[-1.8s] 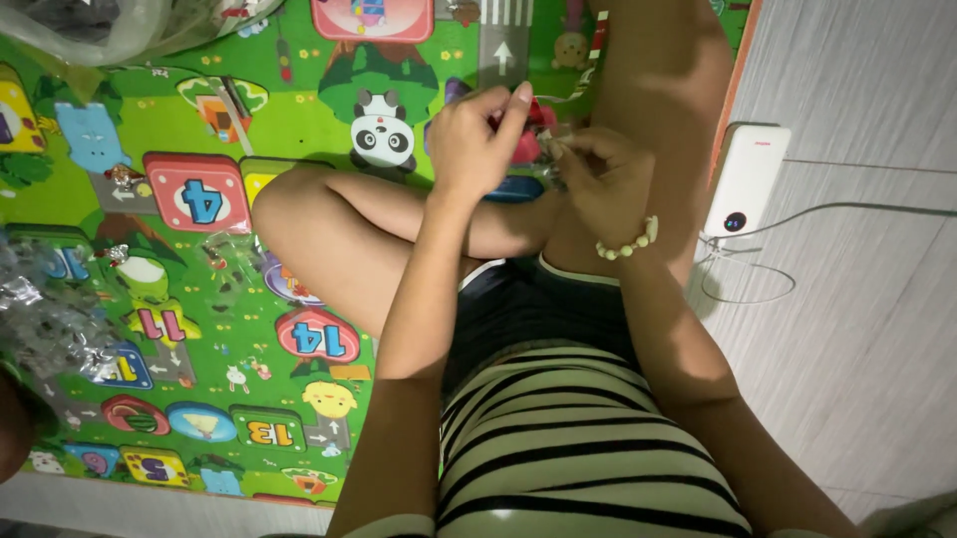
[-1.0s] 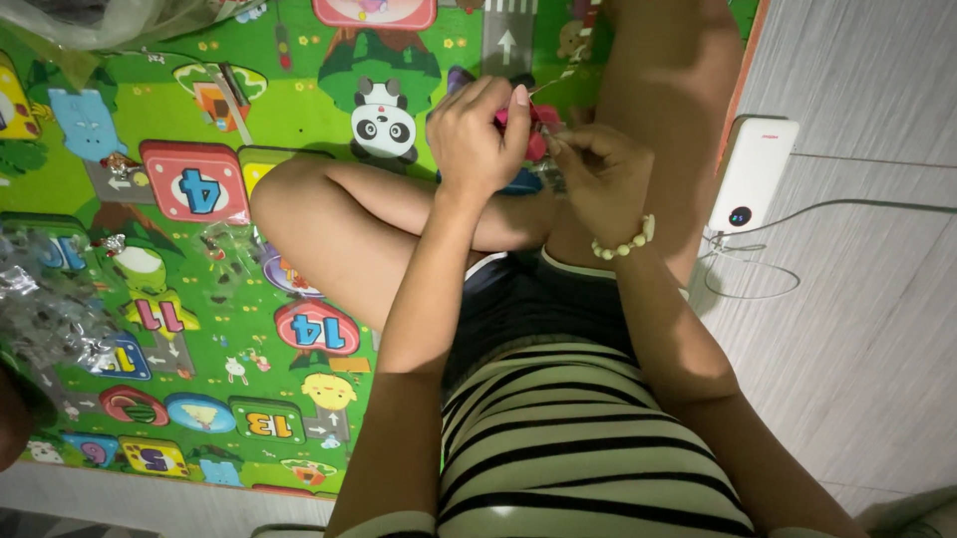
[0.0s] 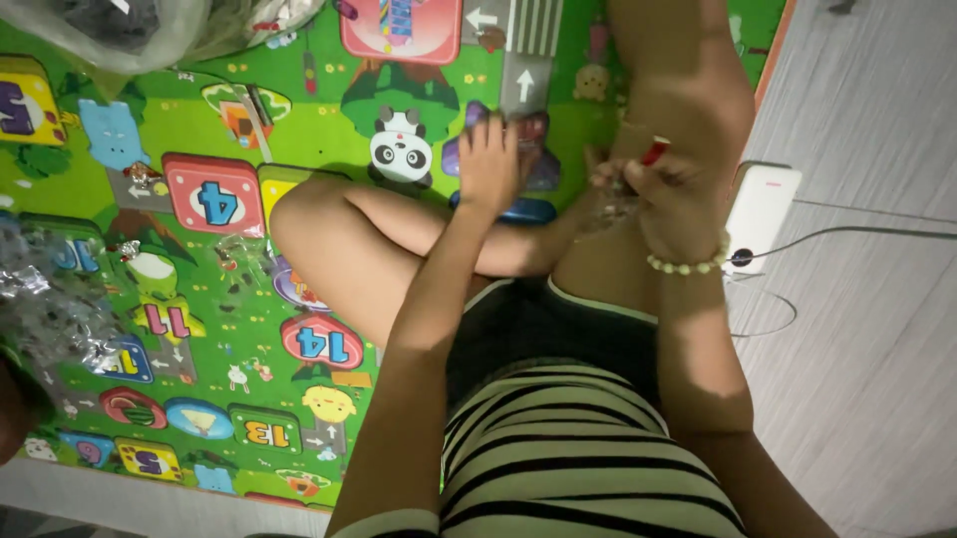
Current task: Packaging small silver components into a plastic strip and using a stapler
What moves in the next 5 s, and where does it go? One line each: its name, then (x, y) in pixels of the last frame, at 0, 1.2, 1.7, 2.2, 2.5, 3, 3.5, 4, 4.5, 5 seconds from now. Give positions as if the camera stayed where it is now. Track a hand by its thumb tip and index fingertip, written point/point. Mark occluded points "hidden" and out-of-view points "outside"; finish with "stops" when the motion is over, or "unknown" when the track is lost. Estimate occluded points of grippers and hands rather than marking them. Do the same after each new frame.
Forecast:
pink stapler: (526, 142) (485, 169) (485, 169) (485, 169) (485, 169) (485, 169) (516, 161) (524, 174) (541, 181) (540, 187)
red printed strip with attached packets: (646, 143) (621, 105) (595, 150) (586, 156) (588, 152) (577, 143) (588, 157) (580, 148) (552, 161) (546, 137)
small clear packet of silver parts: hidden (555, 135) (577, 229) (585, 230) (586, 231) (577, 218) (584, 198) (578, 190) (566, 198) (562, 206)
left hand: (537, 154)/(514, 121) (545, 117)/(557, 100) (584, 184)/(584, 170) (596, 182)/(586, 171) (592, 182)/(585, 171) (581, 178)/(573, 172) (512, 163)/(522, 140) (503, 140)/(524, 166) (534, 146)/(516, 173) (528, 150)/(513, 175)
right hand: (616, 164)/(630, 186) (622, 136)/(623, 133) (586, 190)/(585, 176) (590, 193)/(591, 181) (587, 191)/(592, 181) (584, 189)/(586, 181) (593, 184)/(596, 181) (589, 173)/(589, 169) (572, 183)/(570, 181) (565, 189)/(564, 190)

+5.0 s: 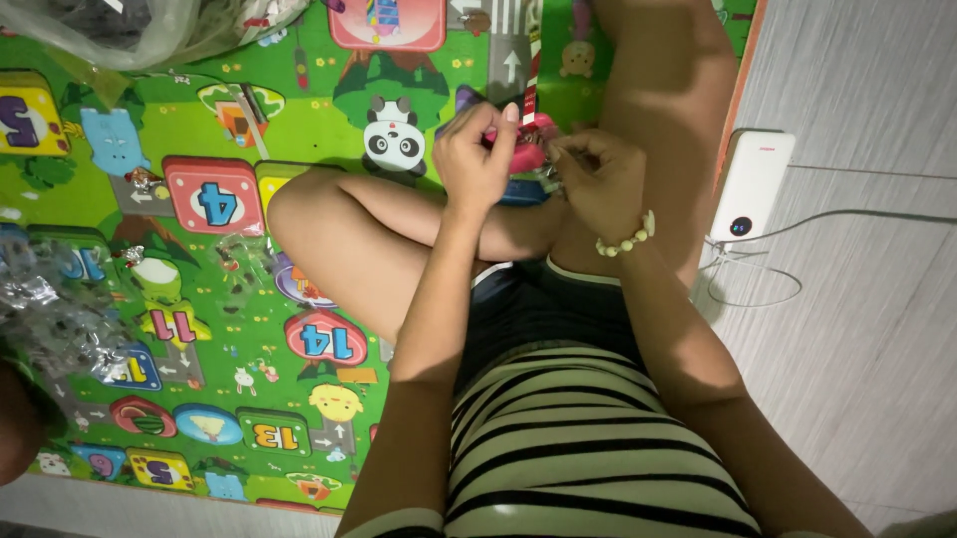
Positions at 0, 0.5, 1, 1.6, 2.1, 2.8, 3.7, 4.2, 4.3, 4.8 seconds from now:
pink stapler: (526, 145) (524, 147) (529, 137) (513, 111) (499, 126) stops
red printed strip with attached packets: (531, 99) (531, 105) (541, 102) (627, 20) (631, 56) (570, 96) (553, 131) (535, 101) stops
small clear packet of silver parts: (552, 169) (551, 179) (551, 194) (643, 123) (637, 147) (572, 157) hidden hidden hidden hidden
small clear packet of silver parts: hidden hidden hidden hidden outside (523, 131) (548, 205) (557, 215) (557, 215) (549, 210)
left hand: (513, 108)/(499, 137) (497, 106)/(488, 140) (506, 103)/(497, 134) (522, 110)/(498, 105) outside (531, 128)/(524, 101) (560, 168)/(555, 156) (555, 164)/(550, 170) (552, 167)/(545, 168) (552, 163)/(542, 167)
right hand: (554, 151)/(552, 151) (552, 149)/(559, 140) (526, 154)/(544, 137) (660, 77)/(659, 104) (664, 118)/(659, 123) (596, 116)/(582, 121) (553, 172)/(555, 170) (562, 179)/(568, 199) (558, 178)/(564, 196) (548, 181)/(555, 171)

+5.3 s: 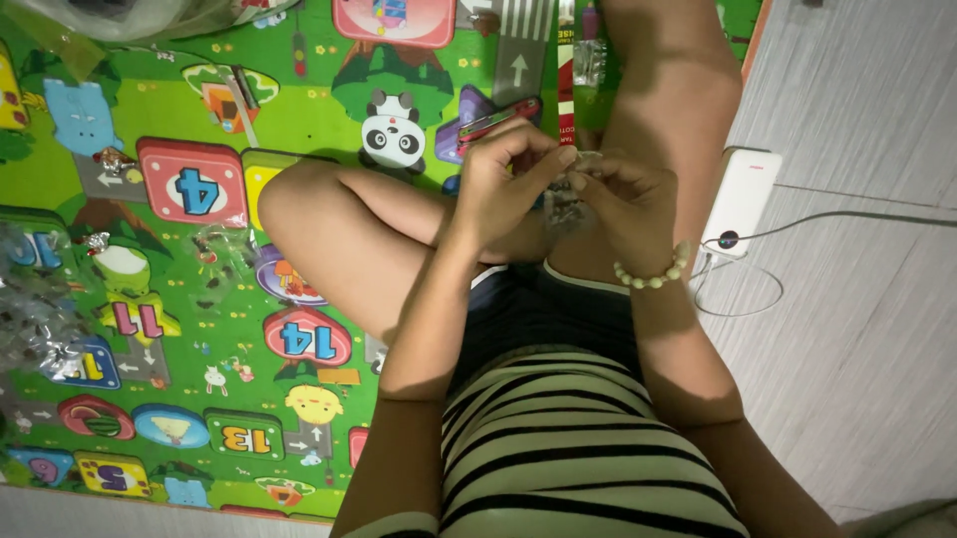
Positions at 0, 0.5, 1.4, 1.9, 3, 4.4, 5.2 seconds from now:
pink stapler: (499, 121) (509, 110) (530, 157) (538, 159) (539, 160) (513, 129) (513, 129)
red printed strip with attached packets: (565, 93) (602, 126) (552, 93) (534, 91) (525, 94) (732, 9) (703, 9)
small clear packet of silver parts: (564, 200) (584, 172) (569, 193) (563, 204) (570, 176) (650, 163) (629, 144)
small clear packet of silver parts: hidden hidden hidden hidden hidden outside (495, 144)
left hand: (571, 150)/(563, 156) (516, 133)/(506, 98) (552, 133)/(542, 155) (548, 138)/(536, 150) (517, 128)/(516, 152) outside (508, 169)/(503, 171)
right hand: (568, 170)/(574, 164) (589, 157)/(594, 149) (565, 160)/(567, 154) (559, 165)/(558, 159) (529, 179)/(556, 161) (687, 127)/(680, 128) (645, 100)/(644, 100)

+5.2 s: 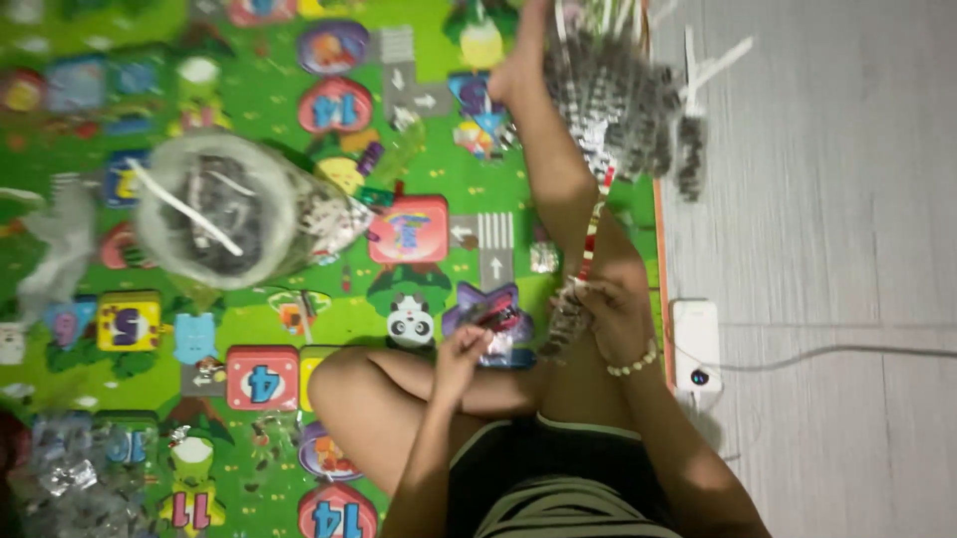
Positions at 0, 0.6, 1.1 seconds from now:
red printed strip with attached packets: (592, 232) (506, 268) (489, 273)
small clear packet of silver parts: (480, 320) (521, 386) (522, 385)
right hand: (570, 285)/(571, 285) (518, 353)/(512, 339) (511, 354)/(504, 348)

